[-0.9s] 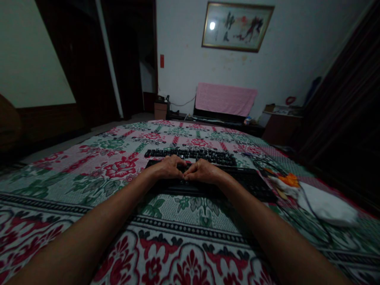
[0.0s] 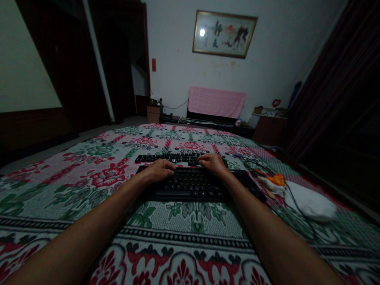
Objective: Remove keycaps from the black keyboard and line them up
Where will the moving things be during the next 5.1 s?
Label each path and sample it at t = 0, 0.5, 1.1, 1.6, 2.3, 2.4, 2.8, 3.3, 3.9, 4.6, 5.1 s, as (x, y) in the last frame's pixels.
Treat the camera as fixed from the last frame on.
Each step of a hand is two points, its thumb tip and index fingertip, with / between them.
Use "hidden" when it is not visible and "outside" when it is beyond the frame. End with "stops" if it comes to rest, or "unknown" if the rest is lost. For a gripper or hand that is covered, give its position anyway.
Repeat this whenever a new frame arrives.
black keycap: (198, 161) (189, 163) (185, 165) hidden hidden hidden hidden hidden hidden hidden hidden
left hand: (172, 173)/(176, 173) (172, 174)/(176, 172) (173, 175)/(176, 176) (176, 175)/(174, 177) (179, 177)/(176, 173) (179, 178)/(176, 174) (179, 179)/(177, 171) (181, 180)/(177, 171) stops
right hand: (201, 161)/(198, 159) (192, 165)/(189, 162) (188, 168)/(185, 166) (186, 184)/(183, 182) (185, 185)/(182, 183) (185, 184)/(183, 183) (185, 184)/(183, 183) (184, 184)/(184, 185) (184, 181)/(182, 181) stops

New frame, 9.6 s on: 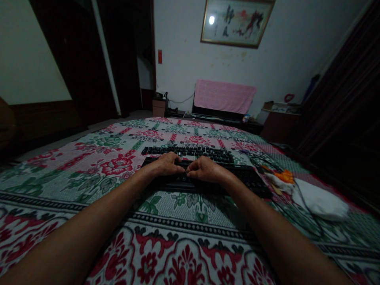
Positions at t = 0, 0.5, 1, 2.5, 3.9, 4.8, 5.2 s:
black keycap: (186, 173) (187, 174) (199, 161) (198, 158) hidden hidden hidden
left hand: (184, 170)/(181, 166) (187, 174)/(180, 162) (186, 171)/(181, 161) (186, 169)/(183, 161) (186, 169)/(183, 161) (193, 172)/(186, 161) (192, 172)/(185, 162)
right hand: (190, 175)/(189, 177) (189, 176)/(188, 176) (200, 160)/(199, 165) (200, 160)/(199, 157) (198, 176)/(193, 172) stops

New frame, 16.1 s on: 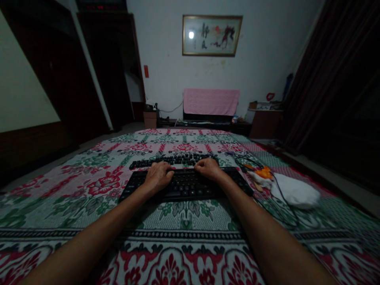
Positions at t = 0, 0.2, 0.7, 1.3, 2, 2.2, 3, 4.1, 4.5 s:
black keycap: (195, 168) (199, 165) (198, 161) (193, 161) (190, 160) (182, 160) (182, 165) (184, 168) (186, 166)
left hand: (174, 171)/(174, 170) (180, 170)/(179, 171) (178, 171)/(180, 170) (178, 172)/(179, 172) (179, 171)/(180, 169) (182, 167)/(181, 163) (183, 168)/(187, 166) (183, 171)/(187, 167) (179, 167)/(182, 166)
right hand: (196, 166)/(195, 169) (199, 163)/(198, 166) (201, 163)/(197, 161) (197, 164)/(194, 163) (193, 161)/(191, 160) (186, 161)/(185, 160) (185, 165)/(184, 165) (189, 170)/(184, 167) (191, 170)/(188, 167)

